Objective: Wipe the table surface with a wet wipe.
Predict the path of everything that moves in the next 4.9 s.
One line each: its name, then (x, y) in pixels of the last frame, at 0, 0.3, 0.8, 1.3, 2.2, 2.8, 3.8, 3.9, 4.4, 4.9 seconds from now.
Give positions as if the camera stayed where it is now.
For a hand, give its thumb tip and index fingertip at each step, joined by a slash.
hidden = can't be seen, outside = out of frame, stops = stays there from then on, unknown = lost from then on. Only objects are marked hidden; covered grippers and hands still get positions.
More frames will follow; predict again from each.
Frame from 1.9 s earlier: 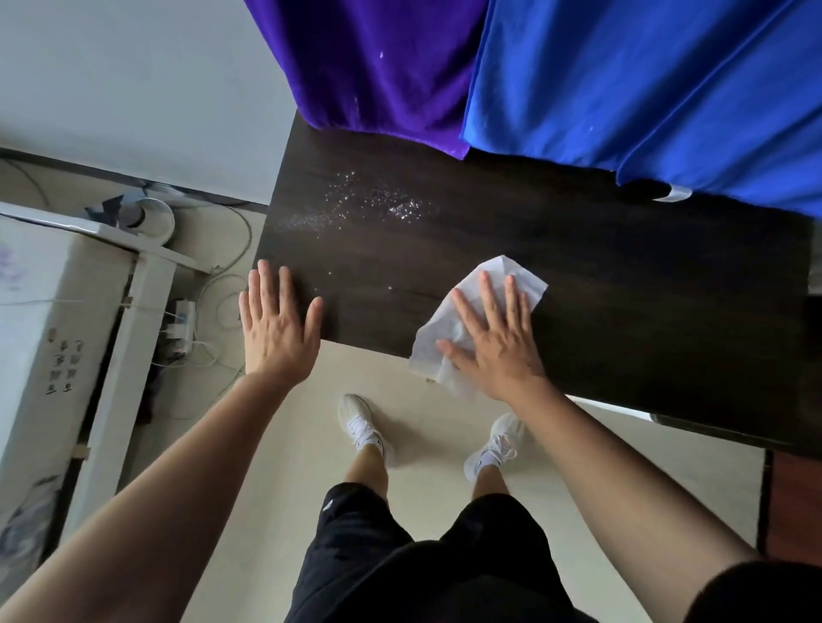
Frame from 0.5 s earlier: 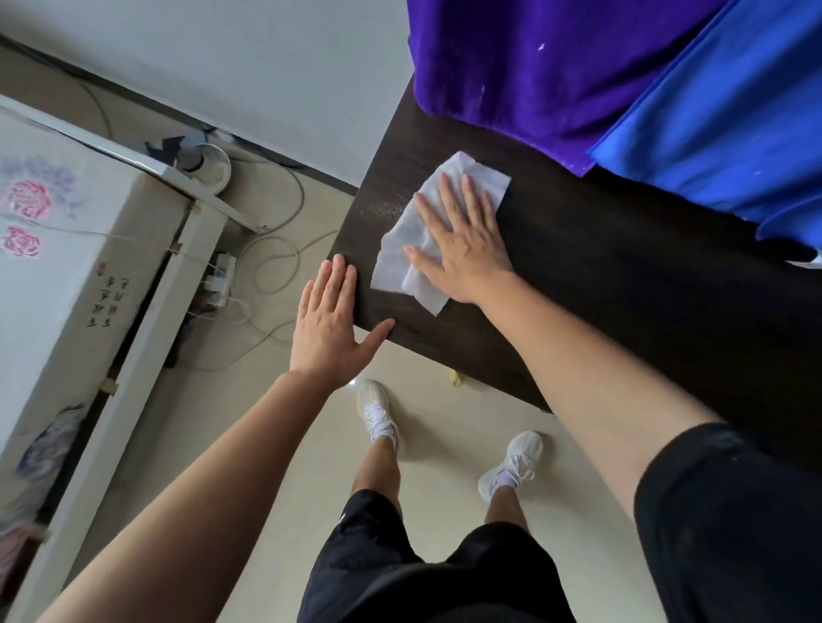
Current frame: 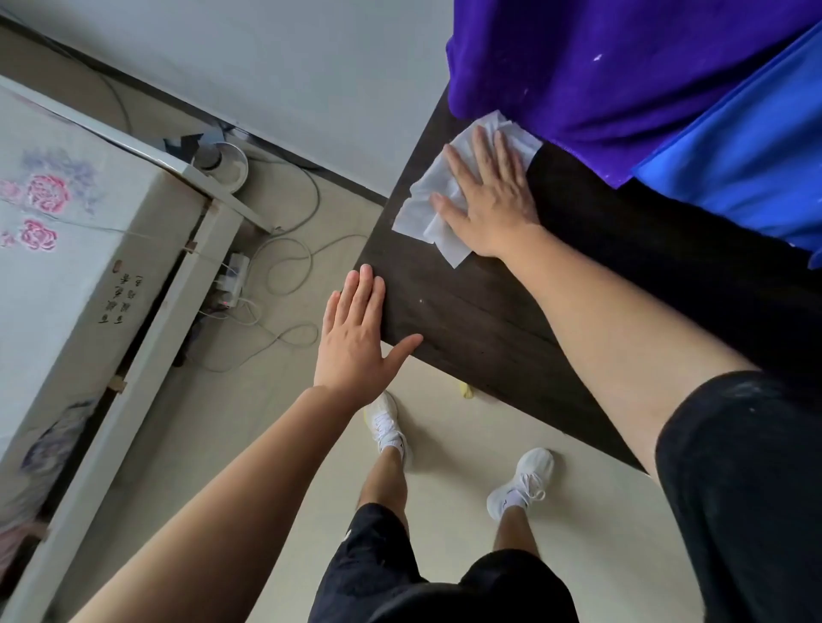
white wet wipe: (462, 182) (455, 246) (425, 183) (503, 308) (411, 273) (476, 306) (728, 475) (796, 510) outside outside
left hand: (418, 331)/(376, 276) (418, 331)/(376, 276) (417, 332)/(376, 275) (374, 312)/(361, 280) (316, 290)/(300, 264) (392, 226)/(377, 206) (591, 365)/(609, 331) (640, 396)/(662, 365) (765, 494)/(771, 450) (811, 570)/(808, 517)
right hand: (439, 196)/(457, 144) (439, 266)/(435, 212) (389, 201)/(404, 147) (472, 328)/(497, 276) (382, 294)/(403, 242) (450, 324)/(468, 280) (696, 474)/(741, 444) (757, 500)/(815, 479) outside outside

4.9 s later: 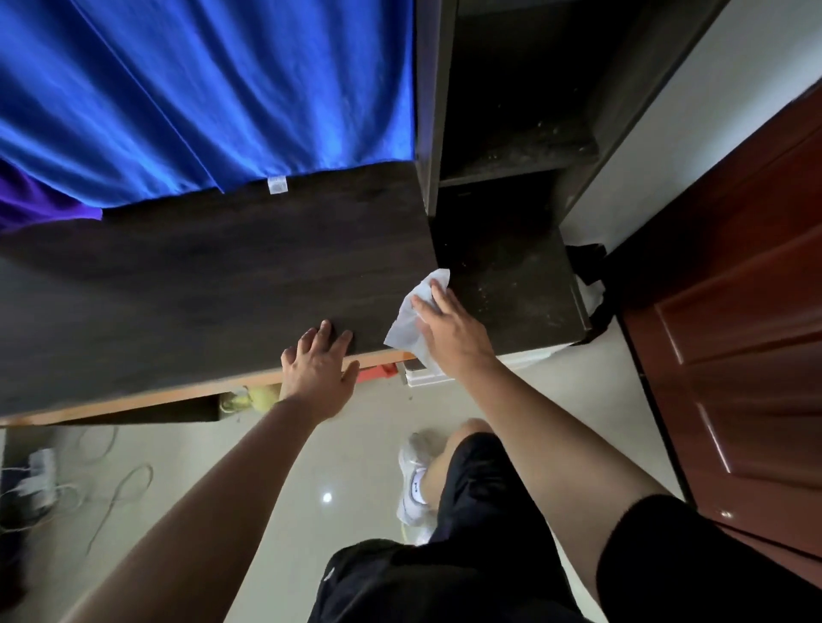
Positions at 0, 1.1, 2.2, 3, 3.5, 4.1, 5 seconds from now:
white wet wipe: (416, 321) (515, 300) (517, 299) (505, 266) (490, 291) (464, 317) (566, 307)
left hand: (356, 362)/(346, 330) (512, 357)/(486, 339) (511, 361)/(488, 339) (510, 365)/(487, 337) (509, 368)/(486, 339) (487, 383)/(471, 357) (503, 362)/(493, 338)
right hand: (422, 319)/(416, 295) (518, 332)/(509, 298) (529, 328)/(514, 302) (512, 294)/(499, 267) (510, 316)/(489, 297) (483, 347)/(461, 331) (579, 332)/(562, 310)

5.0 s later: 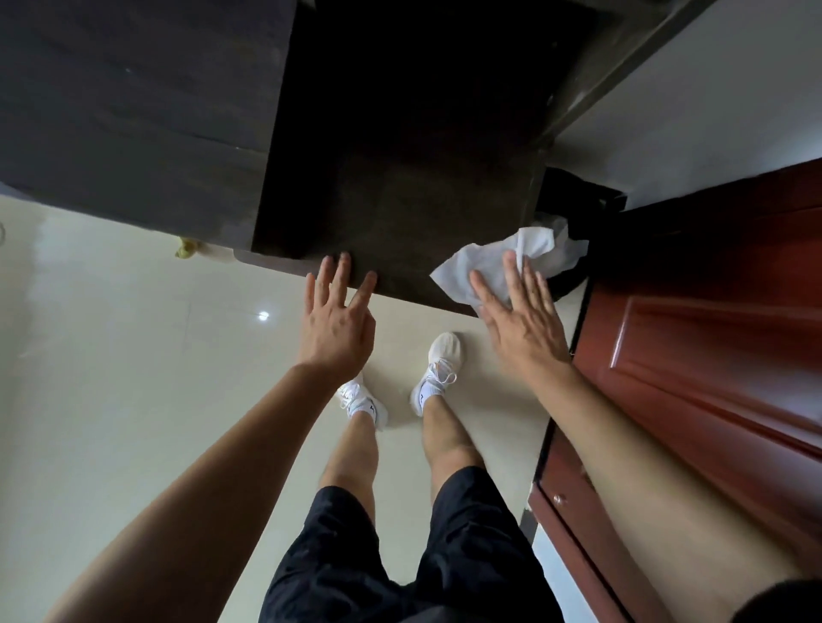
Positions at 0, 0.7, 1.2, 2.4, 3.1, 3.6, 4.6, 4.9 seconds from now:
white wet wipe: (492, 267) (471, 252) (458, 184) outside outside outside (547, 2) outside
left hand: (362, 306)/(369, 268) (362, 317)/(370, 271) (384, 291)/(378, 253) (271, 122)/(264, 51) (275, 132)/(279, 65) stops
right hand: (489, 306)/(485, 269) (444, 293)/(462, 250) (422, 230)/(441, 180) outside outside outside outside outside

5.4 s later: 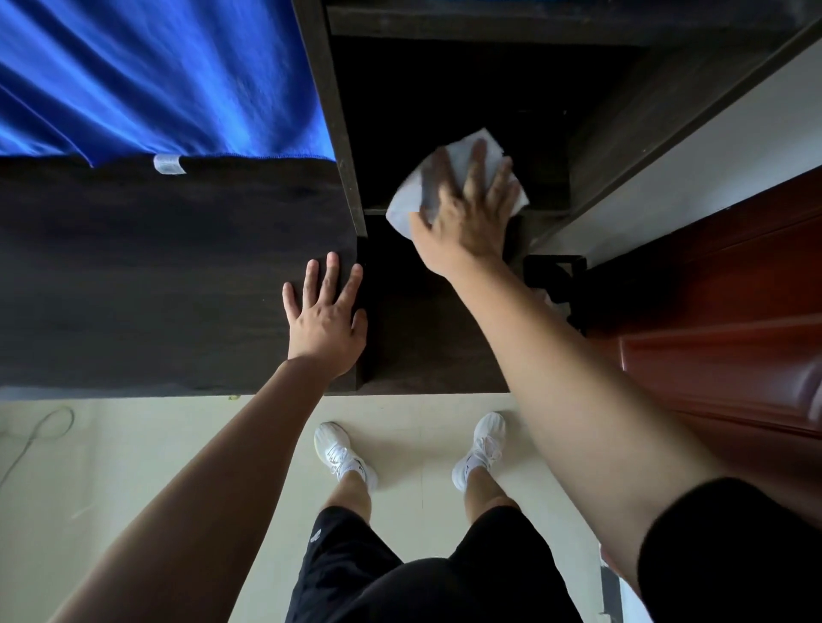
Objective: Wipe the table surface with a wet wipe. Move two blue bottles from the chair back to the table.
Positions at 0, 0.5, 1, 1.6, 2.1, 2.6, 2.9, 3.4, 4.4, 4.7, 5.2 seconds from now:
white wet wipe: (452, 184) (491, 183) (514, 244) (567, 309) (538, 319) (538, 319) hidden hidden hidden hidden hidden
left hand: (360, 310)/(353, 265) (359, 310)/(352, 262) (425, 315)/(419, 268) (519, 340)/(508, 306) (560, 314)/(547, 279) outside unknown
right hand: (413, 213)/(442, 152) (450, 217)/(476, 157) (556, 258)/(556, 233) (592, 310)/(599, 294) (652, 310)/(668, 290) outside unknown

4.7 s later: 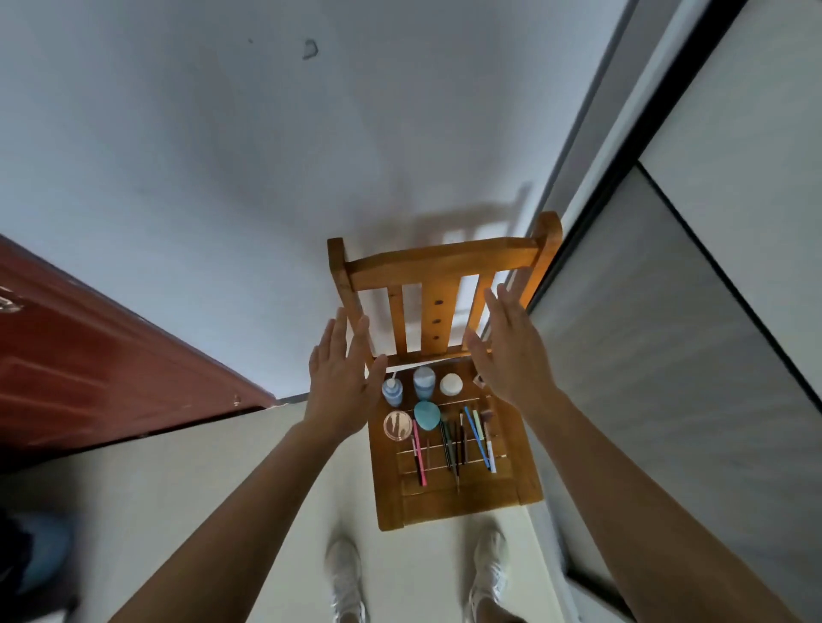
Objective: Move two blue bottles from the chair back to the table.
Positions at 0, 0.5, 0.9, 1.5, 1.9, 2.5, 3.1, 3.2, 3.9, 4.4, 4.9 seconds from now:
blue pump bottle: (393, 390) (393, 390) (392, 390) (344, 367) outside hidden hidden hidden hidden outside hidden
blue bottle with flat cap: (424, 382) (424, 382) (424, 382) (411, 342) (141, 329) hidden hidden hidden hidden outside hidden
left hand: (384, 351)/(364, 314) (397, 383)/(382, 356) (405, 396)/(391, 381) (364, 376)/(339, 354) (18, 489)/outside unknown
right hand: (467, 328)/(489, 290) (442, 362)/(454, 342) (414, 392)/(433, 364) (394, 360)/(416, 324) (90, 358)/(115, 255) unknown

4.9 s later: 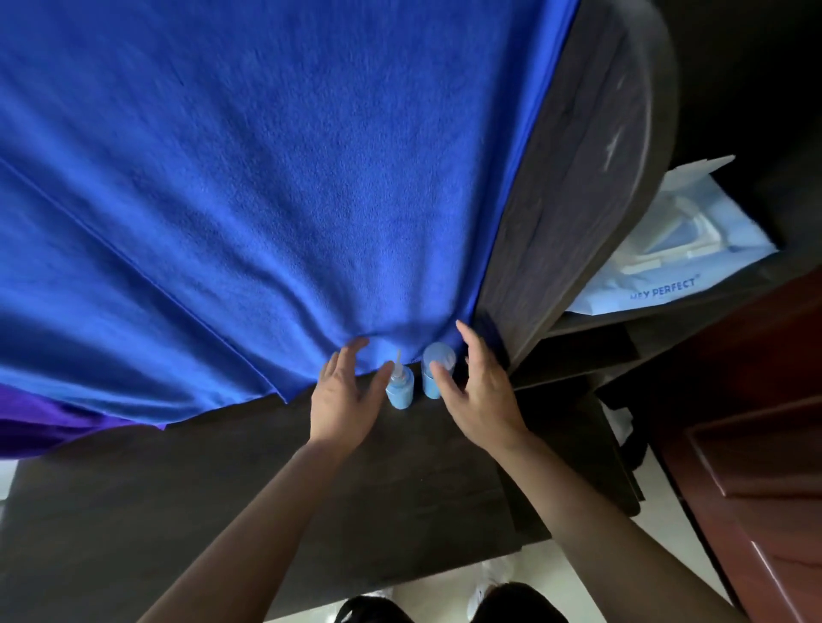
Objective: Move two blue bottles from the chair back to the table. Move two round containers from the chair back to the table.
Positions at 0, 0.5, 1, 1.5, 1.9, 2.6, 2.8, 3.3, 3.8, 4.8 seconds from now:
left hand: (390, 369)/(366, 343) (491, 465)/(481, 398) unknown
right hand: (434, 365)/(460, 325) (628, 574)/(677, 528) unknown

